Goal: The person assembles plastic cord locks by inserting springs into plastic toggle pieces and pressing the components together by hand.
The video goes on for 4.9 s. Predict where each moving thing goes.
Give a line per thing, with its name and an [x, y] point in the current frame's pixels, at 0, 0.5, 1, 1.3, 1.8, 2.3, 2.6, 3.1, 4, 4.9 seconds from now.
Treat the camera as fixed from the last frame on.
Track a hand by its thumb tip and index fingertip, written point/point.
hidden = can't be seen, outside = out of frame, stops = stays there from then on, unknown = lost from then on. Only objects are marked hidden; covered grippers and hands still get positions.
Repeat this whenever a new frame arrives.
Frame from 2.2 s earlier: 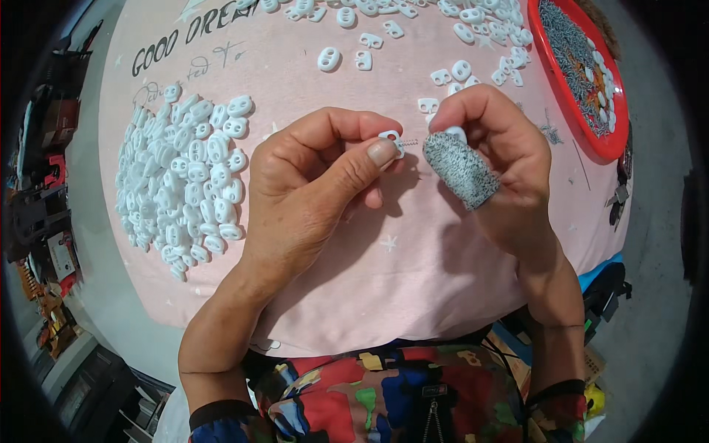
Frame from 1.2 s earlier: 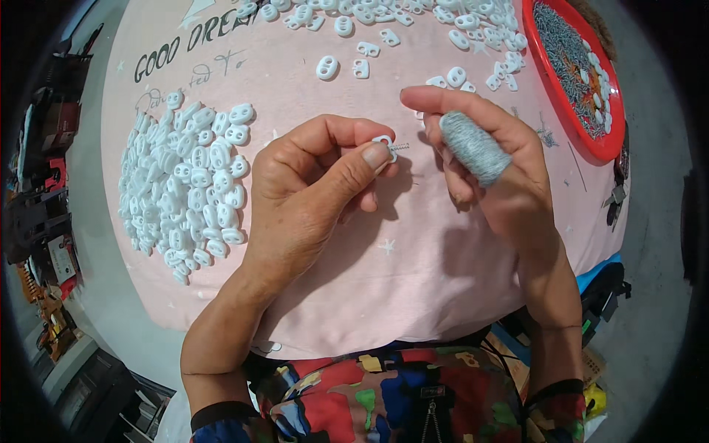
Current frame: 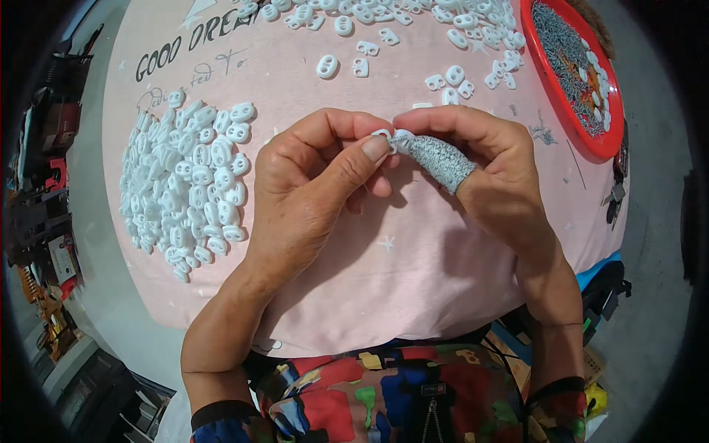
flat white toggle insert: [383, 140] [383, 140] [386, 144] [387, 146] [387, 141] [385, 136] [392, 146] [398, 161] [401, 169] [407, 177]
white oval cord lock housing: [403, 140] [416, 127] [410, 133] [405, 139] [402, 137] [400, 134] [406, 134] [407, 144] [406, 151] [411, 164]
left hand: [380, 140]/[386, 134] [378, 140]/[381, 136] [385, 149]/[388, 140] [384, 149]/[389, 135] [384, 144]/[381, 146] [376, 136]/[383, 151] [380, 137]/[386, 152] [392, 143]/[399, 157] [382, 147]/[390, 163] [386, 153]/[393, 176]
right hand: [425, 148]/[403, 122] [435, 131]/[414, 116] [428, 138]/[413, 118] [425, 150]/[414, 125] [428, 143]/[409, 121] [405, 173]/[403, 116] [404, 176]/[413, 117] [403, 173]/[409, 123] [397, 181]/[401, 127] [407, 180]/[406, 143]

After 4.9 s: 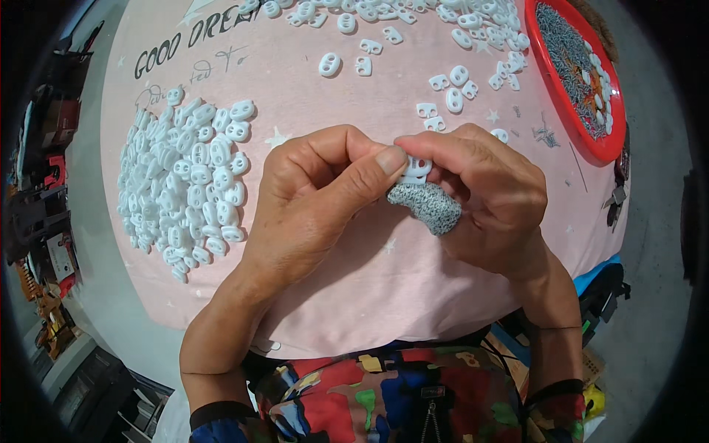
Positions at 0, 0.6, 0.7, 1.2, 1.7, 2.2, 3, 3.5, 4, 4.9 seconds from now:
flat white toggle insert: [412, 178] [414, 182] [414, 184] [414, 193] [412, 194] [414, 199] [413, 201] [412, 207] [413, 204] hidden
white oval cord lock housing: [417, 165] [417, 164] [416, 169] [416, 181] [416, 178] [419, 189] [418, 192] [413, 200] [413, 197] [326, 129]
left hand: [391, 154]/[398, 178] [406, 157]/[398, 174] [403, 157]/[397, 174] [402, 171]/[396, 188] [402, 176]/[392, 188] [406, 177]/[396, 197] [405, 180]/[396, 200] [400, 189]/[390, 207] [403, 186]/[394, 206] [316, 135]/[314, 145]
right hand: [411, 182]/[412, 144] [406, 185]/[403, 129] [409, 188]/[403, 135] [413, 192]/[409, 159] [405, 199]/[406, 154] [408, 196]/[426, 180] [411, 202]/[430, 187] [414, 211]/[424, 196] [417, 208]/[419, 188] [415, 191]/[422, 127]

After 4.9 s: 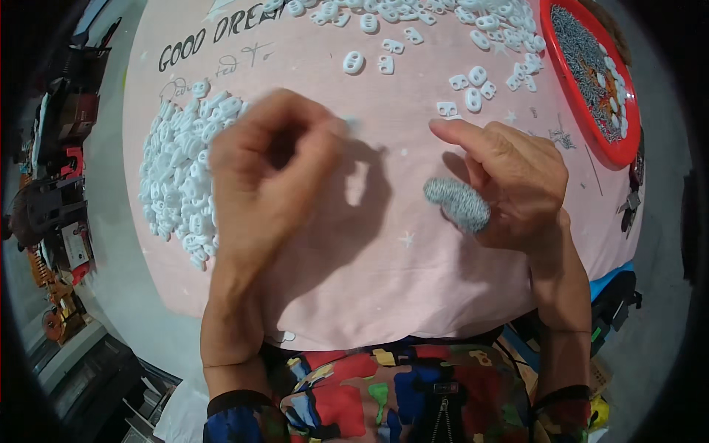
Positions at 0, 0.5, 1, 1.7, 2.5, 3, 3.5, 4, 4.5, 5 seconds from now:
flat white toggle insert: [385, 64] [385, 64] [358, 64] [450, 131] [426, 122] [435, 136] stops
left hand: [340, 130]/[338, 139] [178, 106]/[178, 118] [372, 99]/[383, 72] [434, 118]/[438, 124] [411, 134]/[420, 109] [423, 146]/[435, 125] [430, 144]/[433, 132] [425, 140]/[421, 132] [428, 144]/[423, 131] [433, 156]/[430, 125]
right hand: [433, 186]/[440, 125] [496, 127]/[492, 98] [527, 92]/[527, 69] [551, 105]/[548, 97] [552, 130]/[551, 112] [469, 153]/[461, 138] [454, 159]/[450, 139] [454, 164]/[454, 138] [454, 166]/[450, 144] [454, 162]/[454, 139]

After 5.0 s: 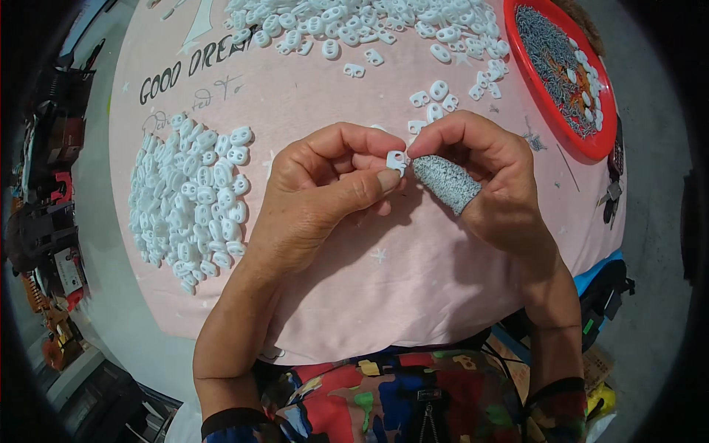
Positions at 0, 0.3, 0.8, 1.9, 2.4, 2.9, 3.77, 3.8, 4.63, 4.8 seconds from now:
flat white toggle insert: [397, 162] [394, 164] [378, 157] [395, 161] stops
left hand: [396, 176]/[393, 146] [397, 173]/[393, 150] [372, 148]/[383, 150] [385, 163]/[383, 142] [384, 162]/[380, 141] [384, 162]/[381, 143] [390, 166]/[383, 147] [390, 167]/[384, 147] [384, 156]/[386, 140] [389, 160]/[391, 149]

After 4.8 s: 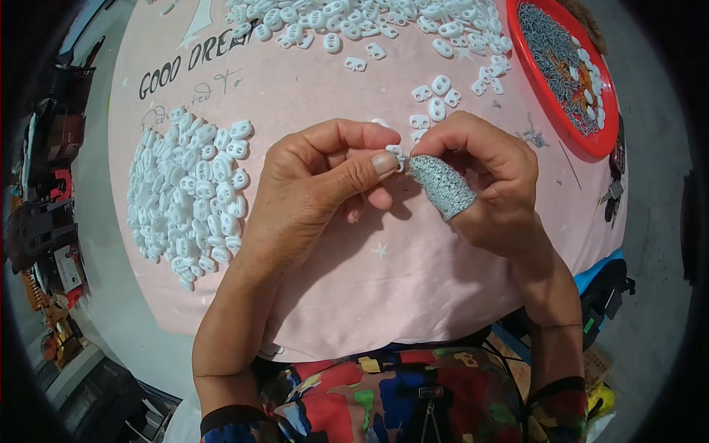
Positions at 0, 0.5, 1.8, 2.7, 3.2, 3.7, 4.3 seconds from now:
white oval cord lock housing: [441, 85] [441, 85] [441, 85] [441, 85] [441, 85] [441, 85] [427, 116]
left hand: [391, 154]/[392, 143] [394, 158]/[393, 154] [393, 152]/[395, 150] [395, 153]/[401, 152] [397, 157]/[403, 155] stops
right hand: [423, 174]/[423, 157] [422, 172]/[422, 158] [426, 163]/[426, 154] [425, 166]/[425, 156] [424, 165]/[423, 155] [465, 130]/[445, 99] [451, 137]/[440, 108]

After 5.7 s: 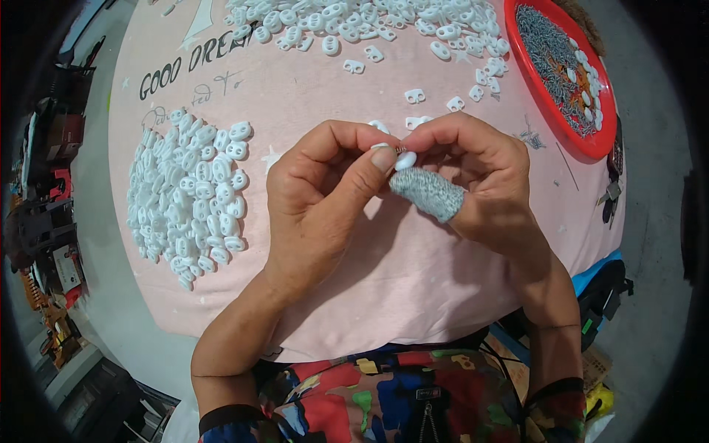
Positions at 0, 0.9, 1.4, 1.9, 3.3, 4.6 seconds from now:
white oval cord lock housing: [405, 161] [404, 155] [406, 145] [415, 137] [405, 152] [403, 152]
left hand: [383, 149]/[388, 142] [372, 138]/[382, 138] [375, 141]/[382, 137] [379, 147]/[387, 150] [389, 158]/[388, 159] [383, 148]/[386, 156]
right hand: [406, 177]/[403, 151] [419, 163]/[400, 133] [420, 169]/[400, 131] [421, 147]/[409, 119] [428, 173]/[406, 137] [420, 165]/[404, 134]

